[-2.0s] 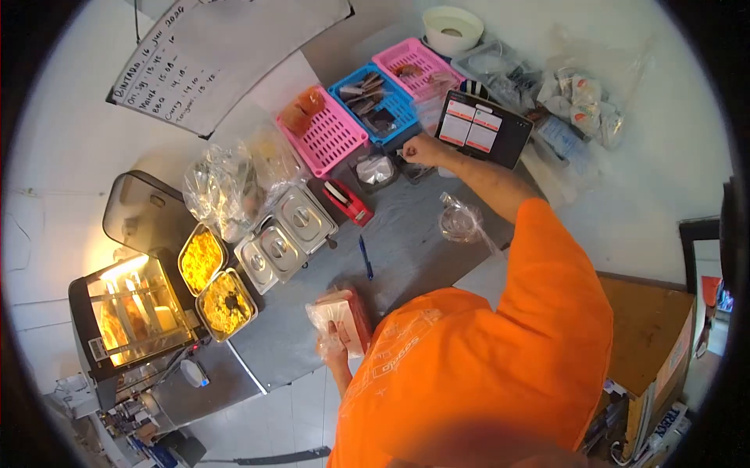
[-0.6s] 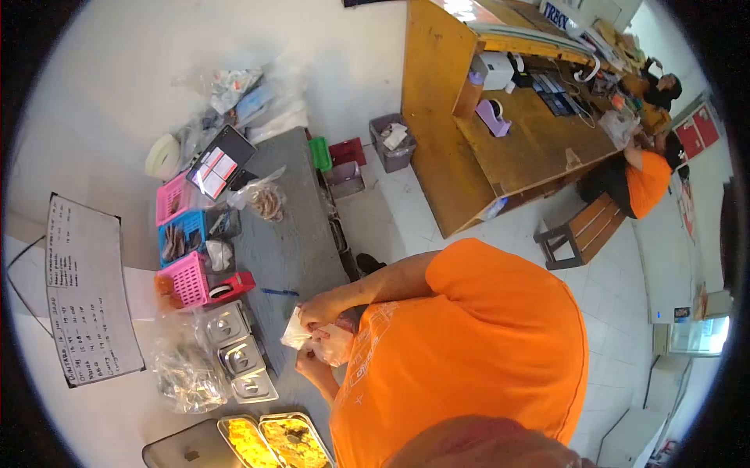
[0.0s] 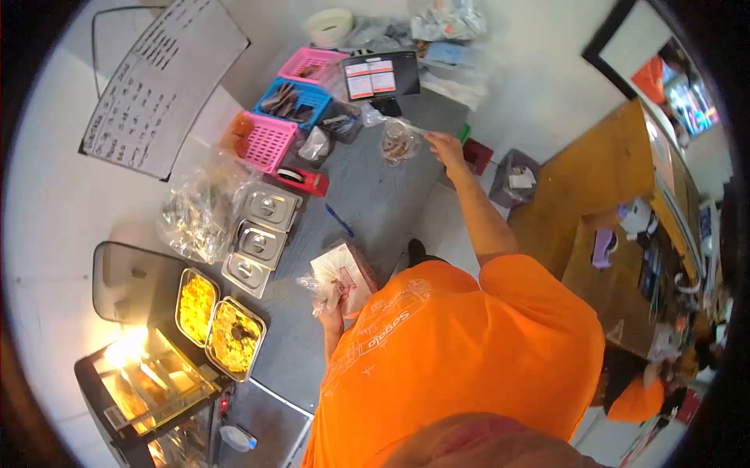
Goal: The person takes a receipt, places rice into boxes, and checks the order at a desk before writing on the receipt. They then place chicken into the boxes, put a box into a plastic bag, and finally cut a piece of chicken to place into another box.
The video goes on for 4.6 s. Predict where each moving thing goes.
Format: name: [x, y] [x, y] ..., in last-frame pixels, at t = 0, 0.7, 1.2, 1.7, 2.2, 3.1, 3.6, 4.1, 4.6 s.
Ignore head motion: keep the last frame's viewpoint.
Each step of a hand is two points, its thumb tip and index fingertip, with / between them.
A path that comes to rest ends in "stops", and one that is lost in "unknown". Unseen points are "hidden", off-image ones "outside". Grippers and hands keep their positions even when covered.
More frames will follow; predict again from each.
red and white food box in a clear bag: [342, 281] [347, 260] [346, 263] [344, 265] [344, 263] [345, 265] [344, 266] [341, 265] [335, 259]
small clear plastic bag with a food cup: [397, 142] [392, 146] [373, 163] [367, 203] stops
left hand: [336, 287]/[337, 281] [345, 267]/[343, 266] [343, 267]/[344, 266] [342, 268]/[342, 264] [339, 262]/[343, 259] stops
right hand: [430, 136]/[441, 129] [379, 123]/[381, 117] [356, 158]/[356, 150] [334, 244]/[333, 241] [348, 253]/[347, 251] [342, 255]/[342, 254] [344, 255]/[344, 256] [349, 264]/[351, 261] [352, 262]/[355, 256]

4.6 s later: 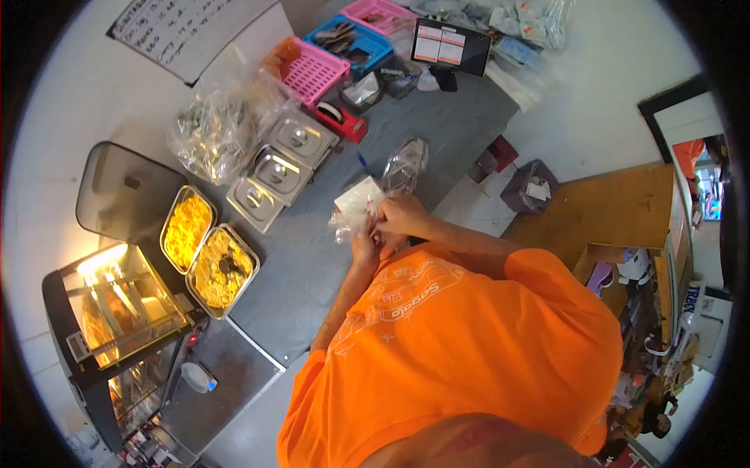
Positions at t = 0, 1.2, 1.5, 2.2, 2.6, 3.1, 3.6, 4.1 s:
white paper order slip: hidden hidden hidden hidden [725, 243] [725, 243] [698, 186] [613, 207]
left hand: [368, 214]/[370, 211] [382, 210]/[358, 217] [379, 208]/[343, 223] [573, 186]/[578, 187] [629, 195]/[630, 197] [619, 189]/[618, 191] [640, 180]/[637, 175] [503, 173]/[490, 159]
right hand: [380, 218]/[384, 213] [437, 80]/[437, 57] [442, 80]/[443, 71] [585, 225]/[592, 194] [670, 258]/[672, 248] [681, 224]/[683, 227] [684, 174]/[678, 178] [529, 154]/[525, 150]

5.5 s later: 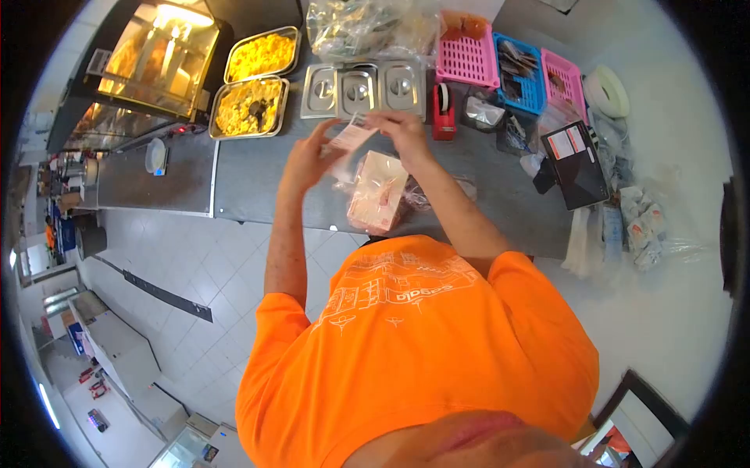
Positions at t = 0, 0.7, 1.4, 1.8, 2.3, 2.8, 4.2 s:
red and white food box in a clear bag: [379, 192] [379, 192] [379, 192] [379, 192] [379, 192] [383, 207] [565, 459]
small clear plastic bag with a food cup: [443, 193] [443, 193] [443, 193] [443, 193] [443, 193] [452, 189] outside
white paper order slip: [350, 142] [357, 197] [365, 194] [352, 198] [315, 213] [391, 204] hidden
left hand: [343, 155]/[340, 133] [357, 213]/[356, 213] [349, 228]/[354, 226] [353, 227]/[362, 226] [357, 215]/[348, 192] [390, 200]/[390, 188] outside
right hand: [374, 123]/[371, 118] [391, 157]/[393, 159] [450, 139]/[453, 142] [432, 195]/[428, 198] [368, 231]/[377, 238] [428, 207]/[433, 194] outside

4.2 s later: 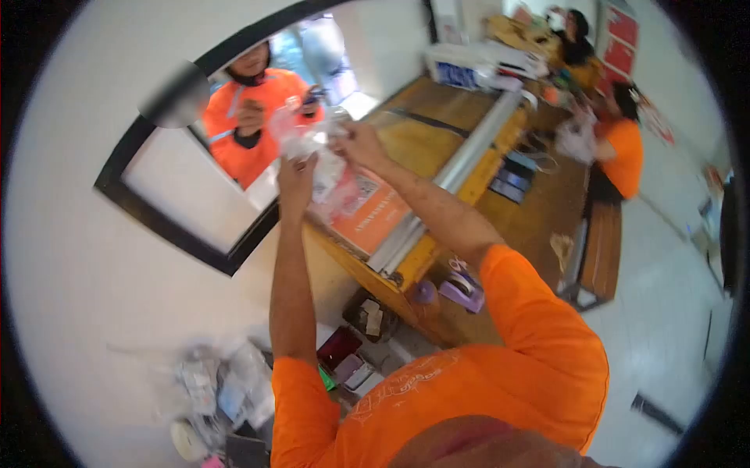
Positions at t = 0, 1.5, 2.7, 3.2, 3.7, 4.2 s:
red and white food box in a clear bag: [326, 181] [315, 100] hidden hidden hidden hidden
left hand: [316, 158]/[296, 151] [440, 410]/[440, 406] [523, 350]/[515, 348] [486, 203]/[481, 203] [475, 201]/[469, 190] [524, 158]/[517, 147]
right hand: [336, 139]/[334, 134] [534, 453]/[530, 454] [530, 188]/[527, 178] [530, 165]/[526, 158] [547, 178]/[546, 174] [535, 173]/[527, 173]

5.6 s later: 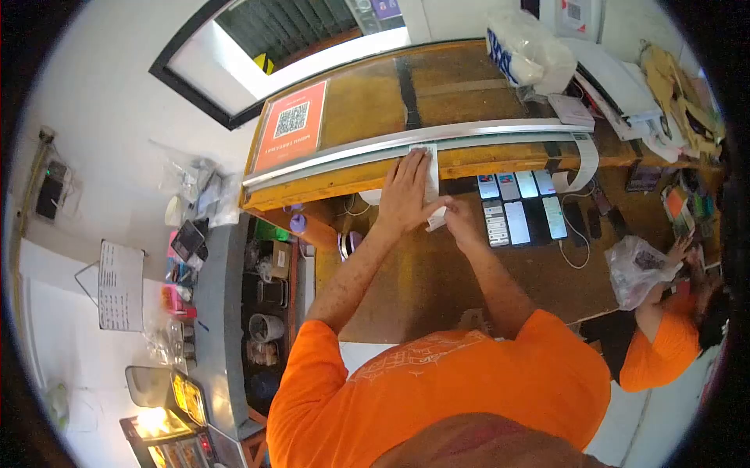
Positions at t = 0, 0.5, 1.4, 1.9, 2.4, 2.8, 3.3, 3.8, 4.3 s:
long printed receipt: [428, 171] [336, 180] [330, 183] [330, 183] [330, 183] hidden hidden hidden hidden
short printed receipt stub: [437, 219] [498, 253] [434, 394] [371, 444] outside outside outside outside hidden
left hand: [450, 200]/[429, 157] [351, 194]/[322, 168] [268, 183]/[255, 168] [354, 396]/[361, 387] [352, 431]/[358, 422] [367, 450]/[371, 440] outside outside outside
right hand: [437, 199]/[432, 204] [500, 243]/[496, 243] [427, 393]/[434, 391] [335, 452]/[335, 450] outside outside outside outside outside

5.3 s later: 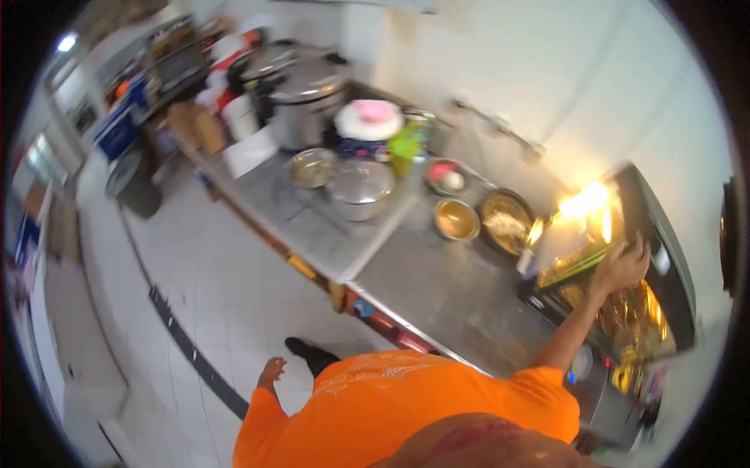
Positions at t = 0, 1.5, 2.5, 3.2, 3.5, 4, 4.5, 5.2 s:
blue and orange takeaway box: hidden [201, 77] [223, 97] [225, 95] [223, 95] [188, 71] [180, 119] [284, 211]
blue and orange takeaway box: hidden hidden hidden hidden hidden [170, 68] [172, 81] [257, 189]
left hand: [286, 364]/[285, 361] [187, 80]/[189, 78] [211, 101]/[212, 103] [216, 95]/[216, 96] [221, 100]/[222, 100] [166, 77]/[173, 61] [155, 89]/[175, 71] [230, 101]/[238, 85]
right hand: [621, 237]/[638, 232] [194, 90]/[196, 89] [210, 99]/[212, 100] [209, 91]/[213, 92] [206, 86]/[209, 87] [174, 78]/[177, 81] [165, 110]/[171, 112] [264, 205]/[274, 203]

